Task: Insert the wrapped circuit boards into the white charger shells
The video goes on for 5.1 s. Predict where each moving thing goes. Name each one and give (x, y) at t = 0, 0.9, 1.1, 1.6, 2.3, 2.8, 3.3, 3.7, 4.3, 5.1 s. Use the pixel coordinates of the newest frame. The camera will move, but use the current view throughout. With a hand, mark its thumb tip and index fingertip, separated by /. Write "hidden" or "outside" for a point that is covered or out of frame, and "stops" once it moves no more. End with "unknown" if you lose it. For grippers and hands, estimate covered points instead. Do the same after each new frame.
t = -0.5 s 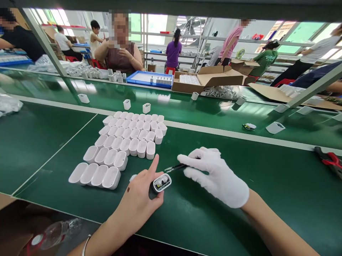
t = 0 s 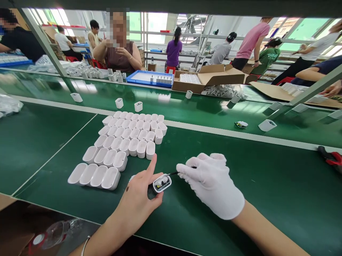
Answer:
white charger shell: (161, 184) (167, 184) (168, 186) (171, 189) (168, 192) (164, 181) (192, 134) (206, 111) stops
black tweezers: (175, 173) (174, 176) (174, 176) (181, 162) (176, 174) (198, 164) stops
wrapped circuit board: (241, 124) (241, 124) (241, 124) (241, 124) (241, 124) (241, 124) (241, 124) (170, 108) (170, 176) (186, 168)
white charger shell: (151, 149) (151, 149) (151, 149) (151, 149) (151, 149) (151, 149) (151, 149) (151, 149) (156, 152) (165, 157)
left hand: (157, 188)/(155, 152) (158, 187)/(154, 152) (158, 188)/(153, 152) (157, 188)/(152, 153) (156, 188)/(150, 153) (145, 196)/(150, 168) (141, 179)/(143, 157) (141, 184)/(147, 166) (153, 156)/(151, 160) (161, 167)/(171, 154)
right hand: (185, 166)/(182, 172) (181, 168)/(179, 175) (183, 166)/(179, 173) (186, 161)/(183, 166) (184, 165)/(182, 171) (165, 176)/(160, 178) (209, 109)/(209, 104) (175, 117)/(177, 113) (173, 175)/(170, 167) (185, 170)/(188, 160)

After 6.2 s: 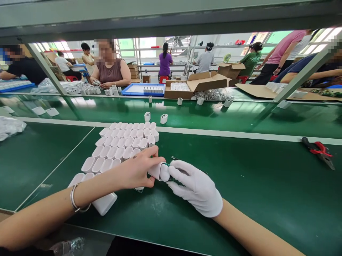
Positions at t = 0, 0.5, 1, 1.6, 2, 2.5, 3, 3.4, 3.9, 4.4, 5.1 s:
wrapped circuit board: (165, 173) (168, 174) (166, 174) (176, 178) (176, 163) hidden hidden hidden hidden hidden hidden
white charger shell: (158, 171) (159, 170) (163, 174) (170, 178) (171, 165) (140, 140) (113, 119) stops
wrapped circuit board: (139, 189) (139, 189) (139, 189) (139, 189) (139, 189) (139, 189) (144, 186) (159, 180) (159, 179) (156, 171) (152, 179)
white charger shell: (136, 154) (136, 154) (136, 154) (136, 154) (136, 154) (135, 156) (142, 163) (142, 168) (148, 165) (145, 179) (145, 180)
left hand: (149, 175)/(163, 166) (152, 175)/(168, 164) (156, 184)/(172, 167) (161, 190)/(180, 175) (156, 171)/(166, 155) (131, 160)/(132, 164) (142, 167)/(140, 171) (143, 175)/(146, 156) (136, 178)/(149, 151) (143, 186)/(140, 176) (142, 188)/(153, 171)
right hand: (175, 169)/(169, 185) (177, 171)/(165, 183) (171, 175)/(173, 153) (170, 181)/(168, 156) (166, 164)/(167, 149) (182, 119)/(184, 117) (153, 189)/(145, 192) (163, 185)/(156, 165) (162, 178)/(157, 169) (156, 175)/(161, 165) (158, 185)/(154, 173)

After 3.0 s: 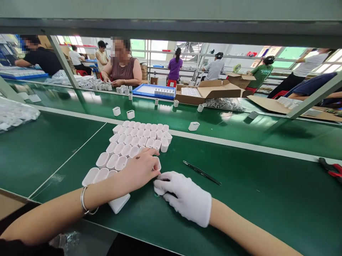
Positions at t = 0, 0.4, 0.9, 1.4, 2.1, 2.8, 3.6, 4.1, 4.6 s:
wrapped circuit board: (159, 188) (173, 185) (174, 183) (173, 176) (173, 184) (166, 186) (163, 185) (169, 192) (167, 184)
white charger shell: (157, 164) (156, 170) (162, 167) (159, 182) (158, 183) (158, 186) (159, 186) (168, 191) (167, 183)
left hand: (157, 169)/(154, 173) (157, 177)/(160, 158) (149, 179)/(164, 154) (158, 189)/(155, 178) (157, 191)/(168, 174) (149, 186)/(171, 167) (153, 187)/(173, 167) (167, 194)/(185, 178) (165, 193)/(177, 181)
right hand: (168, 193)/(159, 195) (175, 190)/(169, 169) (177, 183)/(172, 173) (173, 180)/(177, 169) (176, 190)/(174, 177) (171, 192)/(164, 184) (165, 191)/(162, 180) (165, 184)/(162, 181) (189, 171)/(187, 165)

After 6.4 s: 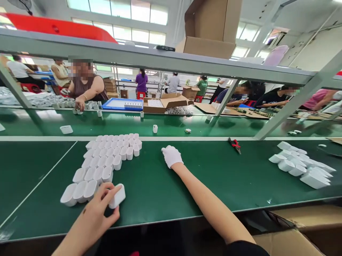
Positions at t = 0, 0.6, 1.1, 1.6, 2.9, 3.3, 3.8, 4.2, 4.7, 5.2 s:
black tweezers: (163, 162) (163, 162) (163, 162) (163, 162) (163, 162) (163, 162) (163, 162) (163, 162) (171, 147) (175, 161)
white charger shell: (116, 196) (139, 160) (158, 131) (144, 86) (124, 47) (130, 47) (131, 56) (135, 72) (132, 86) (134, 95)
wrapped circuit board: (188, 131) (184, 123) (183, 116) (163, 30) outside outside outside (134, 24) (131, 49) (134, 63)
right hand: (164, 152)/(161, 152) (180, 125)/(184, 124) (178, 126)/(179, 130) (164, 83)/(165, 80) (145, 80)/(151, 61) (148, 80)/(149, 57) (146, 70)/(143, 62) (137, 73)/(132, 89) (169, 116)/(166, 120) (178, 145)/(177, 150)

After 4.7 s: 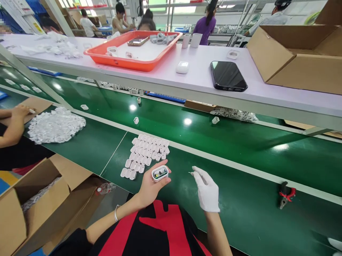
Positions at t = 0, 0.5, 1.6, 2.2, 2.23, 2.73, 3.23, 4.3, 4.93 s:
black tweezers: (191, 174) (195, 174) (176, 174) (178, 176) (178, 176) (184, 171) (191, 182) hidden hidden
white charger shell: (160, 173) (161, 174) (165, 178) (166, 181) (166, 181) (168, 180) (164, 181) hidden hidden
wrapped circuit board: (160, 173) (161, 173) (165, 178) (166, 180) (166, 181) (168, 181) hidden hidden hidden
left hand: (171, 177)/(168, 161) (171, 175)/(170, 166) (173, 182)/(174, 168) (175, 185)/(175, 170) (175, 186)/(176, 170) (175, 185)/(176, 170) (158, 181)/(167, 174) unknown
right hand: (193, 170)/(191, 166) (198, 176)/(196, 178) (182, 170)/(180, 173) (180, 173)/(181, 172) (180, 173)/(182, 173) (193, 169)/(189, 168) (195, 188)/(196, 181) unknown

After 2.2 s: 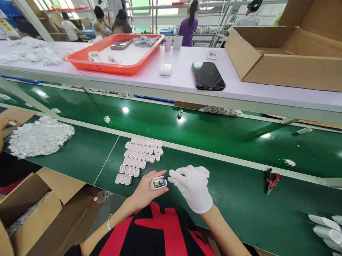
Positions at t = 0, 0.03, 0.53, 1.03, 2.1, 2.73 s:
black tweezers: (168, 178) (168, 178) (176, 172) (185, 180) hidden hidden
left hand: (167, 187)/(168, 171) (168, 187)/(168, 171) (168, 186)/(169, 171) (154, 184)/(162, 175) unknown
right hand: (171, 174)/(172, 173) (171, 175)/(173, 174) (184, 168)/(181, 168) (190, 186)/(191, 179) unknown

